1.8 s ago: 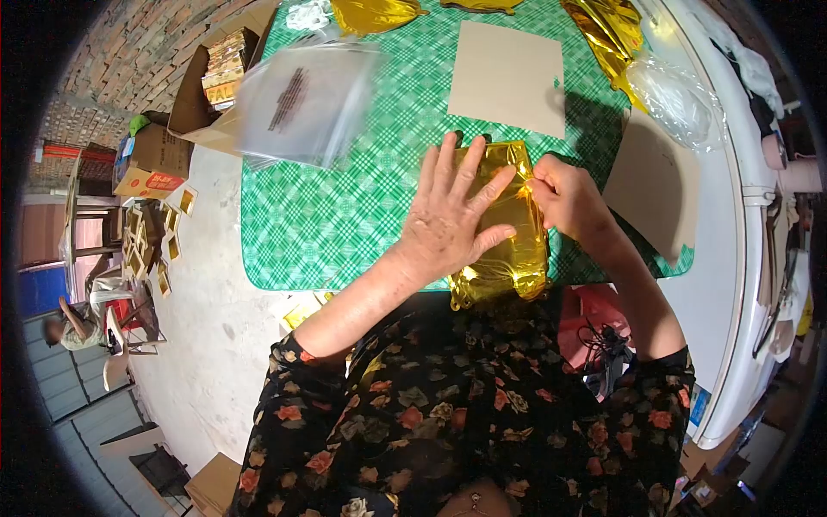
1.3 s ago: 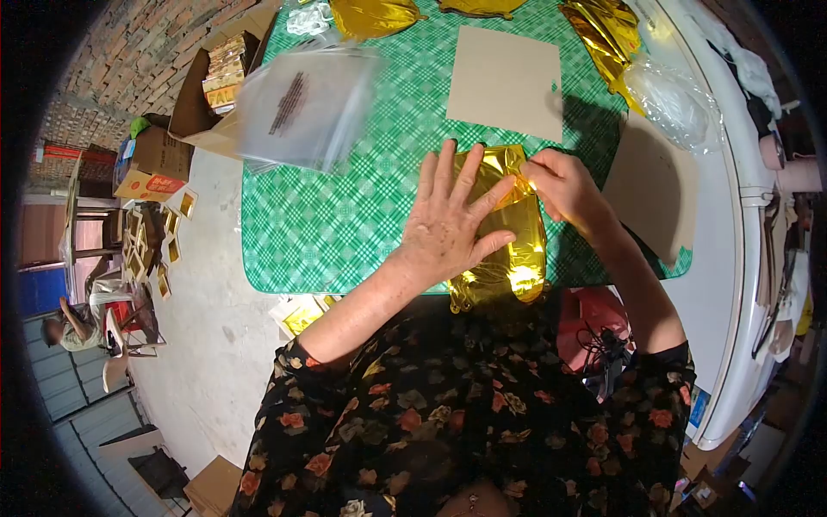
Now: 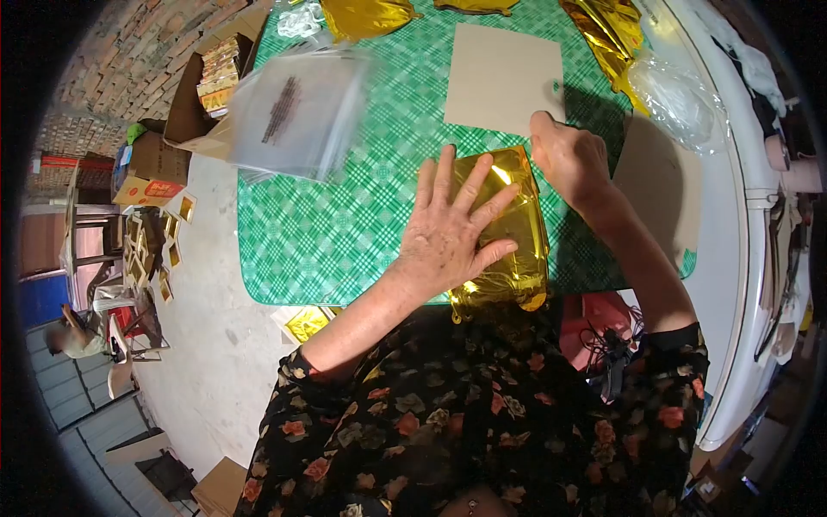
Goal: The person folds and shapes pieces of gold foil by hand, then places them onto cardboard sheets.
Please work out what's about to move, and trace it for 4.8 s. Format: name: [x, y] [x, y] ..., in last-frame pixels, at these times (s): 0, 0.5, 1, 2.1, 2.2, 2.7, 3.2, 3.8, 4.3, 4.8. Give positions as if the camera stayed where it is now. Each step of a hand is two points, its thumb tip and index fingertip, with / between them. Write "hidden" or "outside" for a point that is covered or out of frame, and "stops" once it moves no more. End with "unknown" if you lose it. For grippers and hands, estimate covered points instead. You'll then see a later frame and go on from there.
gold foil balloon: [500, 230] [499, 234] [489, 246] [498, 243] stops
beige cardboard sheet: [504, 79] [504, 79] [504, 79] [504, 79] [504, 79] [504, 79] [510, 85] [498, 98] stops
right hand: [538, 141]/[544, 138] [514, 213]/[514, 156] [520, 220]/[534, 169] [547, 156]/[551, 115] [536, 138]/[538, 103] [539, 155]/[541, 125] [520, 75]/[535, 33] [512, 77]/[535, 44] [511, 54]/[540, 52] [507, 41]/[531, 46]

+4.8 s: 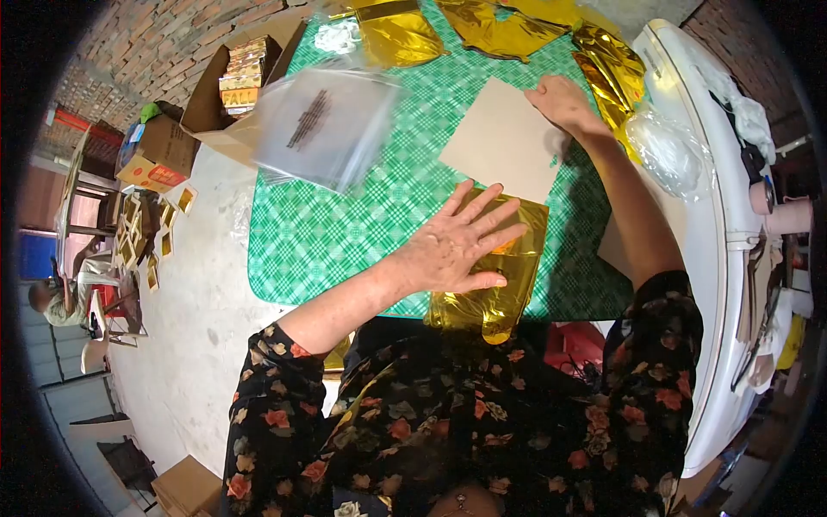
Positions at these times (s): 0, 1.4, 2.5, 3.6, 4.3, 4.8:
gold foil balloon: [495, 266] hidden hidden [493, 269] [484, 299] [484, 299]
beige cardboard sheet: [507, 140] [502, 146] [501, 150] [543, 144] [510, 206] [508, 223]
right hand: [523, 88]/[542, 94] [501, 90]/[519, 98] [495, 124]/[472, 114] [569, 93]/[566, 90] [527, 153]/[529, 147] [541, 266]/[536, 258]

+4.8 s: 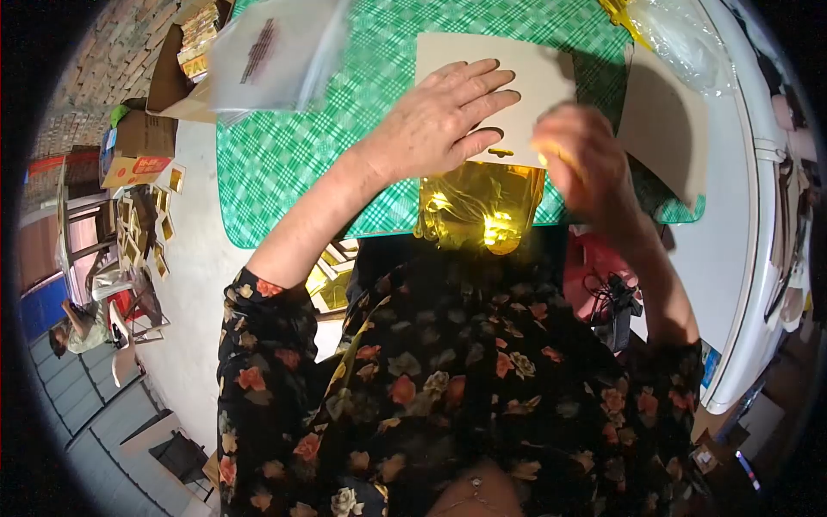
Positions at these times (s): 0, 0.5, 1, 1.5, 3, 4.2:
gold foil balloon: [481, 200] [471, 207] [473, 205] [472, 204] [479, 201] [494, 211]
left hand: [496, 135]/[514, 95] [495, 140]/[513, 99] [493, 139]/[513, 100] [493, 139]/[514, 101] [490, 138]/[513, 103] [502, 170]/[531, 132]
right hand: [549, 153]/[540, 141] [534, 219]/[520, 201] [539, 220]/[528, 205] [533, 214]/[528, 203] [527, 225]/[528, 215] [543, 223]/[544, 214]

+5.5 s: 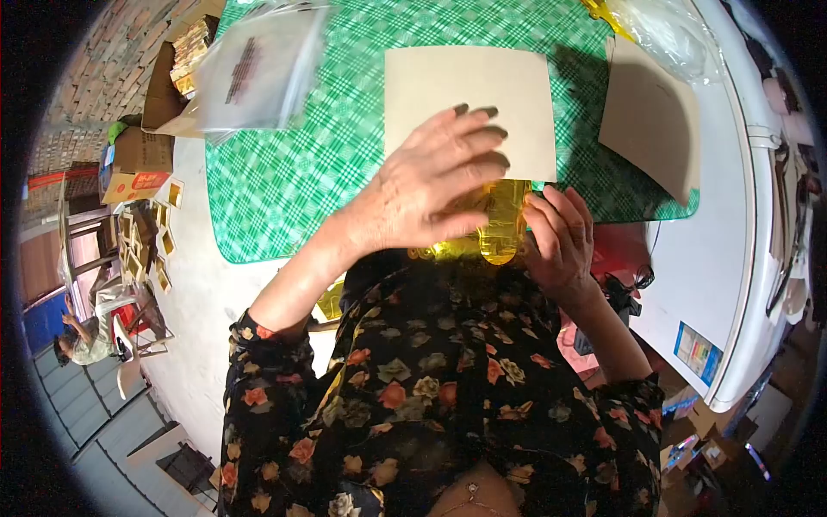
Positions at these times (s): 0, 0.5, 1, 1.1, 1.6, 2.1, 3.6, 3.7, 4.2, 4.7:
gold foil balloon: [495, 220] [506, 221] [511, 218] [511, 218] [514, 213] [507, 233] [479, 232] [478, 222] [483, 163] [477, 155]
left hand: [488, 223]/[506, 169] [481, 248]/[503, 217] [496, 230]/[508, 210] [497, 232]/[505, 213] [498, 239]/[511, 216] [503, 207]/[518, 174] [471, 179]/[504, 168] [467, 167]/[503, 152] [440, 195]/[442, 79] [440, 169]/[439, 115]
right hand: [529, 225]/[529, 210] [529, 231]/[535, 218] [527, 230]/[536, 225] [529, 231]/[539, 221] [528, 230]/[527, 218] [530, 235]/[523, 220] [533, 216]/[529, 201] [537, 207]/[532, 189] [527, 171]/[539, 176] [530, 169]/[542, 174]

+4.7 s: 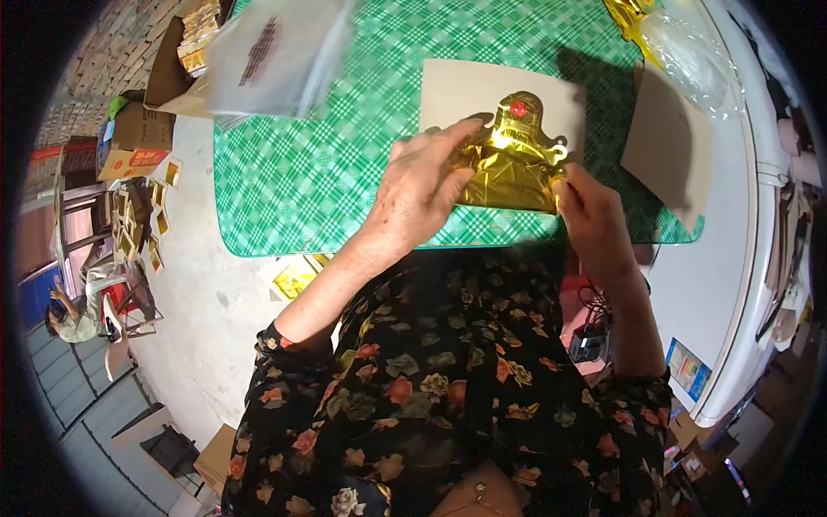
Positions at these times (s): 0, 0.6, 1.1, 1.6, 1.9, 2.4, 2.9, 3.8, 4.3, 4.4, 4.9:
gold foil balloon: [507, 168] [508, 170] [501, 168] [501, 163] [498, 158] [500, 159] [501, 158] [487, 162] stops
left hand: [469, 179]/[475, 124] [462, 164]/[474, 114] [459, 160]/[475, 116] [458, 152]/[452, 99] [500, 252]/[513, 187] [509, 267]/[519, 182] [508, 261]/[520, 182] [507, 259]/[517, 185] [502, 252]/[517, 187] [508, 260]/[518, 186] [512, 262]/[514, 179]
right hand: [555, 187]/[566, 193] [541, 184]/[556, 184] [540, 179]/[552, 177] [538, 172]/[552, 173] [537, 172]/[552, 173] [551, 174]/[558, 149] [542, 233]/[562, 174] [517, 158]/[515, 139] [510, 145]/[510, 142] [509, 141]/[512, 137] [511, 136]/[508, 116]

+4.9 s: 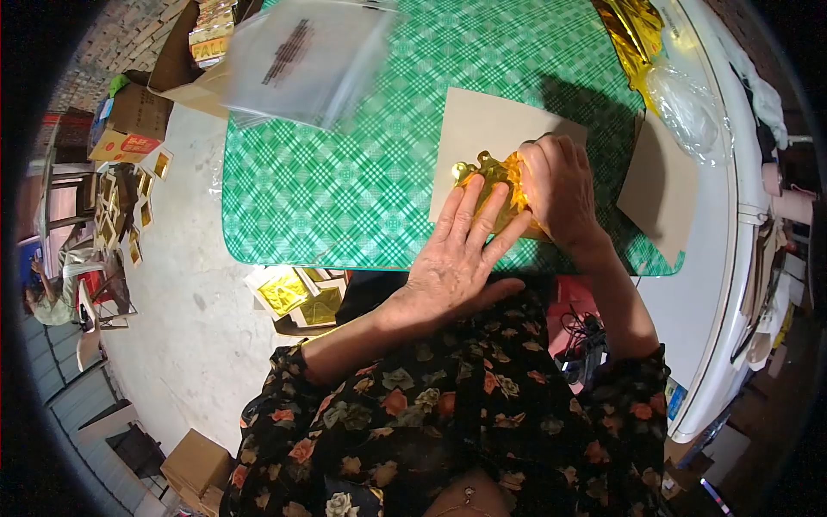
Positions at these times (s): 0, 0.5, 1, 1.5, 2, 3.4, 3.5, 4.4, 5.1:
gold foil balloon: [500, 194] [501, 193] [502, 195] [496, 195] [500, 195] [529, 203] [527, 200] [506, 173] [503, 181]
beige cardboard sheet: [509, 156] [509, 156] [509, 156] [509, 156] [509, 156] [515, 155] [518, 145] [566, 64] [566, 64]
left hand: [515, 289]/[527, 213] [514, 285]/[520, 213] [513, 286]/[523, 212] [513, 286]/[522, 212] [514, 270]/[523, 208] [529, 244]/[534, 182] unknown
right hand: [524, 173]/[524, 154] [519, 190]/[525, 171] [525, 185]/[528, 179] [520, 177]/[522, 167] [513, 248]/[530, 189] [552, 115]/[555, 109] [558, 102]/[556, 97] [517, 265]/[539, 184] [512, 256]/[529, 186]

